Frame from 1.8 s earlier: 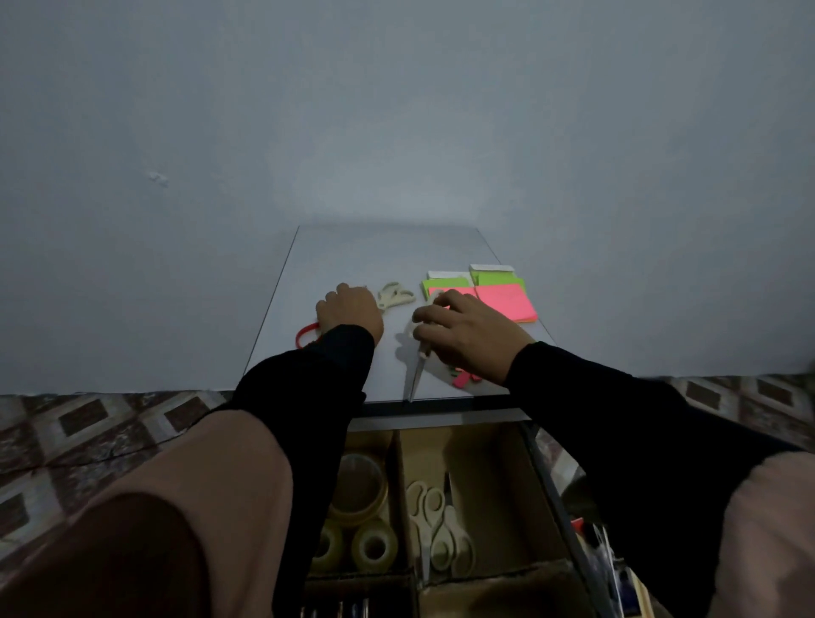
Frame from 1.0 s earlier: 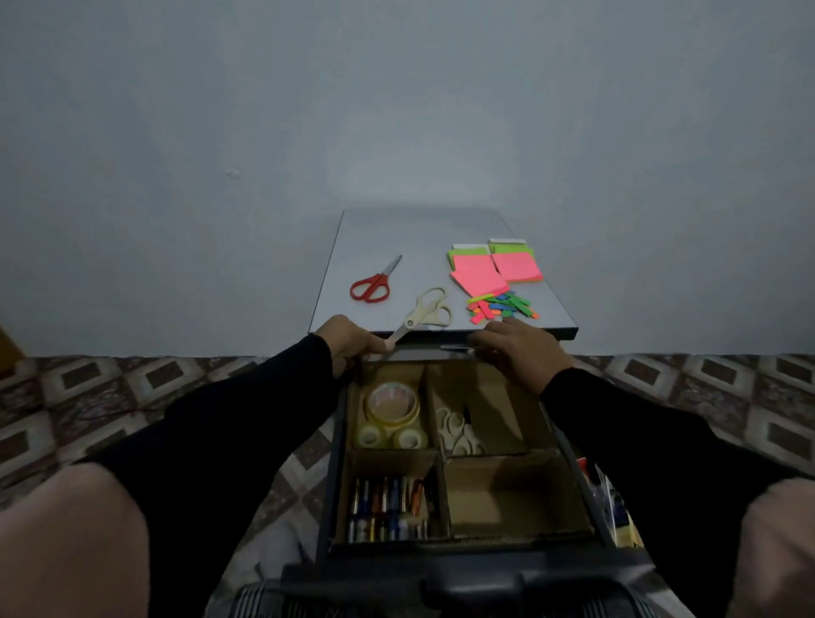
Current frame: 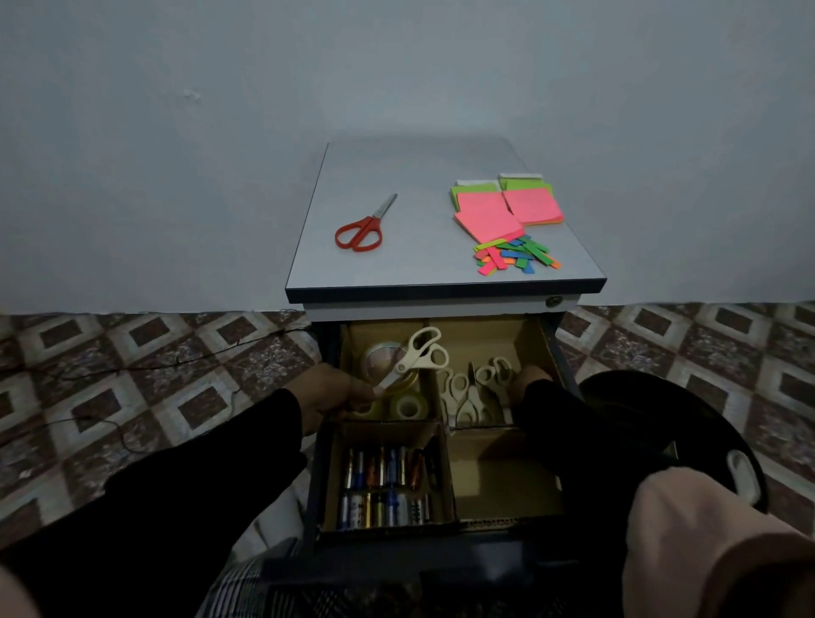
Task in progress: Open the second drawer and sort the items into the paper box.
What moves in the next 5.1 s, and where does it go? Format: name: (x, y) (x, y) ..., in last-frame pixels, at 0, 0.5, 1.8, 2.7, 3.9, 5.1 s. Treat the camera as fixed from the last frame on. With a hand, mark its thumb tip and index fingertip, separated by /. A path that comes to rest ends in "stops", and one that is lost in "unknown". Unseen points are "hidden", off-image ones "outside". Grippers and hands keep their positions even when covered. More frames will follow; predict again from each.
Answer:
cream-handled scissors: (413, 358) (435, 357) hidden hidden hidden hidden
red-handled scissors: (365, 227) (365, 227) (365, 227) (365, 227) (357, 223) (500, 357)
left hand: (383, 391)/(378, 393) (410, 393)/(404, 394) (350, 388)/(334, 357) (342, 372)/(331, 357) (306, 272)/(314, 267) (442, 391)/(421, 322)
right hand: (515, 387)/(519, 385) (489, 381)/(478, 383) (526, 390)/(525, 390) (524, 367)/(526, 369) (359, 247)/(360, 239) (498, 363)/(519, 358)

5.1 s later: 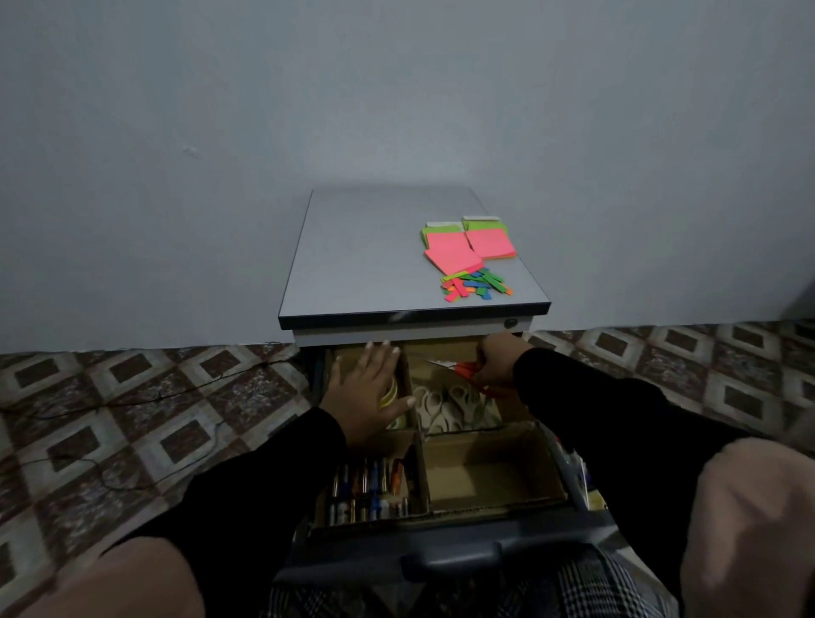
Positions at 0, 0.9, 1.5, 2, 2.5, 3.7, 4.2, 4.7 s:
red-handled scissors: (463, 370) (450, 404) (458, 411) stops
pink sticky note pad: (453, 260) (453, 260) (453, 260) (453, 260) (459, 258) (448, 298) (460, 432) (464, 482)
pink sticky note pad: (490, 242) (490, 242) (490, 242) (490, 242) (487, 244) (512, 276) (514, 400) (505, 467)
left hand: (415, 398)/(397, 342) (387, 402)/(365, 357) (388, 348)/(387, 354) (440, 267)/(431, 258) (458, 263)/(435, 237) (432, 281)/(429, 277) (447, 413)/(446, 407) (436, 458)/(450, 440)
right hand: (463, 375)/(481, 371) (455, 411)/(470, 410) (466, 364)/(467, 367) (494, 268)/(491, 272) (486, 245)/(511, 229) (530, 290)/(527, 264) (537, 386)/(517, 373) (518, 442)/(502, 429)

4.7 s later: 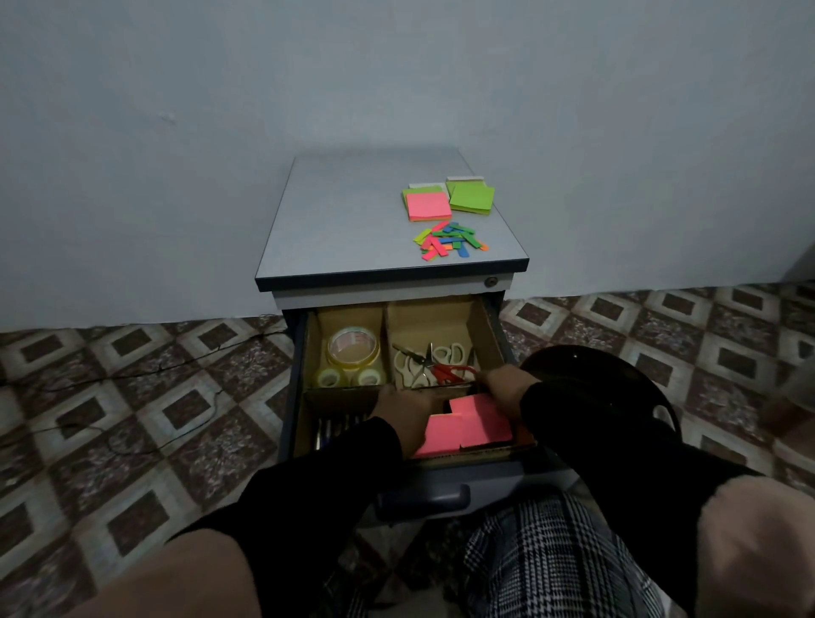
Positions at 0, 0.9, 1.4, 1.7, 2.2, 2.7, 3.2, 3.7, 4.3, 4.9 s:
pink sticky note pad: (481, 419) (479, 433) stops
pink sticky note pad: (429, 205) (429, 205) (429, 205) (429, 205) (429, 205) (429, 205) (434, 209) (426, 200) (422, 203) (439, 380)
green sticky note pad: (471, 198) (471, 198) (471, 198) (471, 198) (471, 198) (471, 198) (470, 199) (470, 200) (486, 188) (495, 357)
left hand: (412, 411)/(427, 395) (408, 427)/(404, 431) (409, 431)/(408, 433) (409, 433)/(408, 435) (455, 374)/(441, 378) (433, 227)/(421, 229) (423, 200)/(419, 188) (416, 193)/(411, 178) (413, 184)/(414, 180) (424, 352)/(434, 342)
right hand: (494, 396)/(481, 385) (477, 399)/(472, 395) (481, 423)/(481, 409) (472, 418)/(476, 408) (488, 336)/(484, 331) (482, 217)/(476, 217) (474, 191)/(489, 179) (474, 209)/(495, 183) (504, 175)/(500, 168) (524, 337)/(510, 330)

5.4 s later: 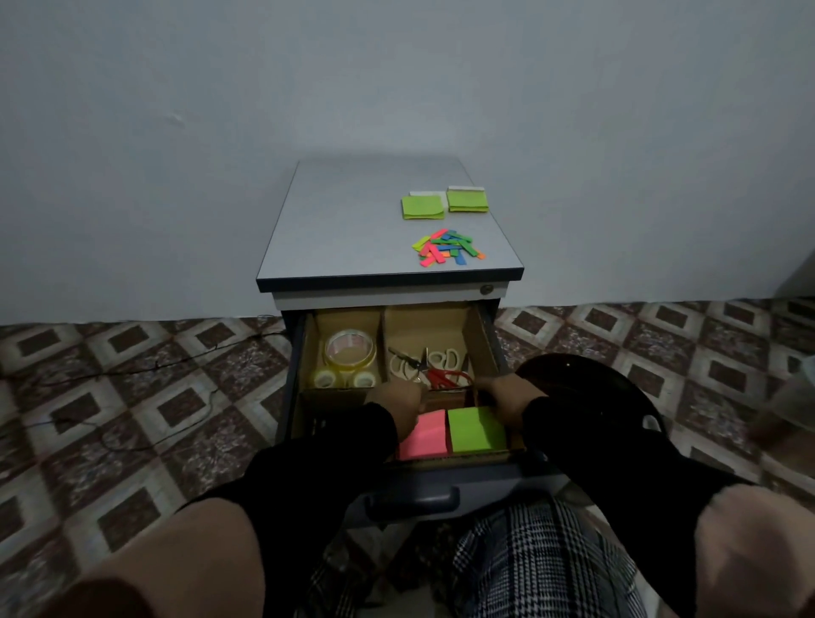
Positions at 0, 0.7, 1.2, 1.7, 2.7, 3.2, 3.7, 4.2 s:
green sticky note pad: (423, 206) (423, 206) (423, 206) (423, 206) (415, 211) (409, 223) (402, 186) (418, 264)
green sticky note pad: (467, 200) (467, 200) (467, 200) (467, 200) (467, 206) (468, 221) (481, 189) (479, 257)
left hand: (409, 405)/(415, 400) (402, 433)/(407, 430) (417, 428)/(412, 428) (424, 300)/(419, 303) (411, 218)/(410, 222) (400, 223)/(383, 203) (380, 181)/(380, 177) (398, 248)/(399, 244)
right hand: (495, 400)/(470, 382) (485, 420)/(469, 418) (489, 431)/(480, 420) (493, 296)/(477, 305) (465, 216)/(462, 216) (463, 222)/(476, 192) (489, 172)/(487, 166) (491, 232)/(486, 225)

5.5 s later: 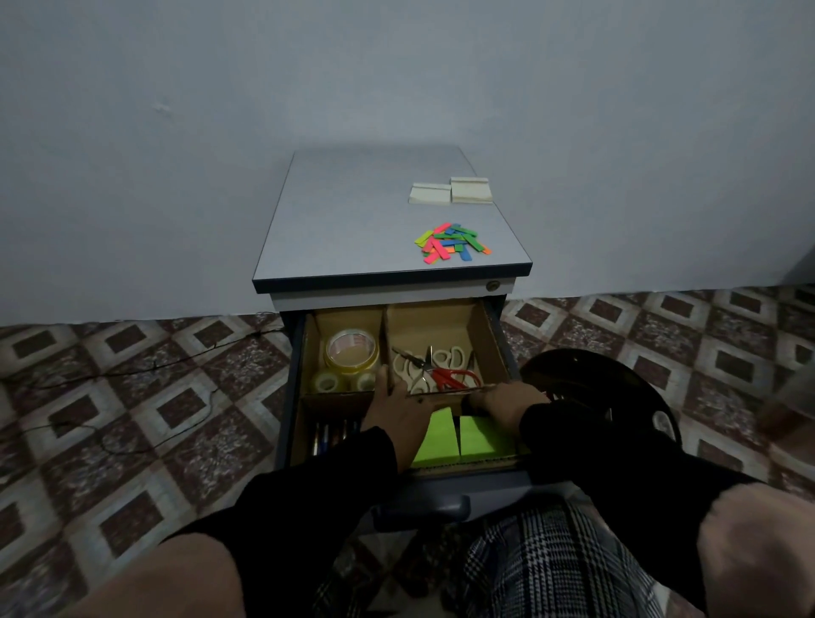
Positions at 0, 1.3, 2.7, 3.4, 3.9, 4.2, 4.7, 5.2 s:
white notepad: (430, 194) (430, 194) (430, 194) (406, 206) (391, 196) (387, 191) (432, 343) (459, 433)
white notepad: (471, 190) (471, 190) (471, 190) (478, 208) (494, 195) (494, 181) (512, 277) (527, 322)
left hand: (414, 407)/(435, 387) (427, 447)/(392, 445) (430, 219)/(421, 206) (403, 205)/(390, 191) (394, 213)/(374, 190) (386, 207)/(375, 185) (417, 351)/(420, 326) (441, 440)/(436, 427)
right hand: (487, 403)/(472, 399) (498, 434)/(495, 425) (489, 216)/(486, 204) (479, 204)/(499, 196) (495, 199)/(500, 196) (492, 194)/(495, 187) (518, 271)/(517, 281) (533, 342)/(539, 315)

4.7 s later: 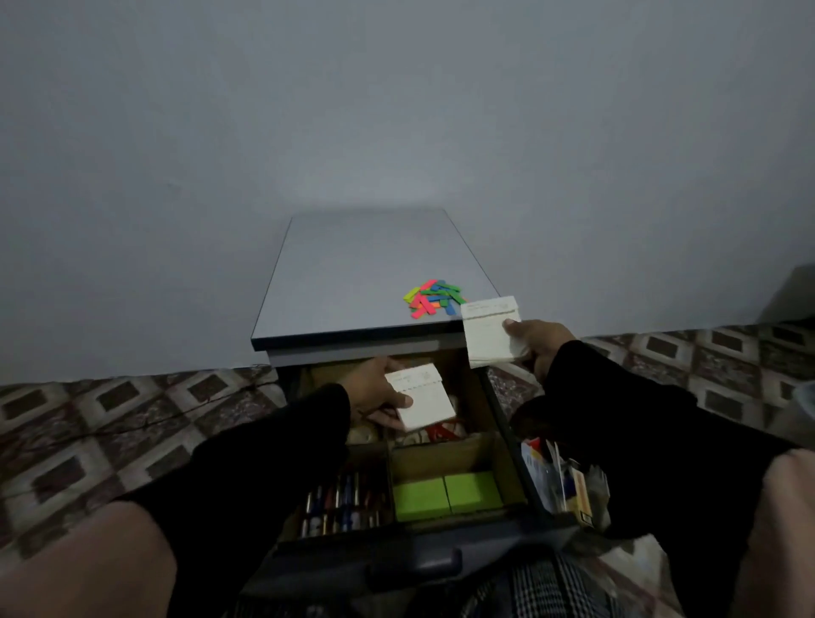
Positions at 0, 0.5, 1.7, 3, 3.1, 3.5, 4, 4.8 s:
white notepad: (420, 396) (451, 486) (475, 500) hidden hidden hidden hidden hidden
white notepad: (493, 331) (509, 373) (463, 457) (455, 494) (457, 494) (471, 495) stops
pile of colorful sticky tabs: (434, 299) (434, 299) (434, 299) (434, 299) (434, 299) (434, 299) (434, 299) (412, 295)
left hand: (407, 404)/(409, 380) (433, 494)/(428, 481) (349, 449)/(357, 442) (317, 487)/(333, 441) (317, 485)/(336, 440) (360, 403)/(367, 395) (418, 301)/(408, 306) (368, 304)/(368, 298)
right hand: (498, 326)/(498, 335) (516, 393)/(521, 366) (486, 450)/(481, 439) (469, 490)/(471, 478) (463, 491)/(467, 485) (460, 397)/(458, 402) (459, 312)/(456, 310) (452, 291)/(444, 289)

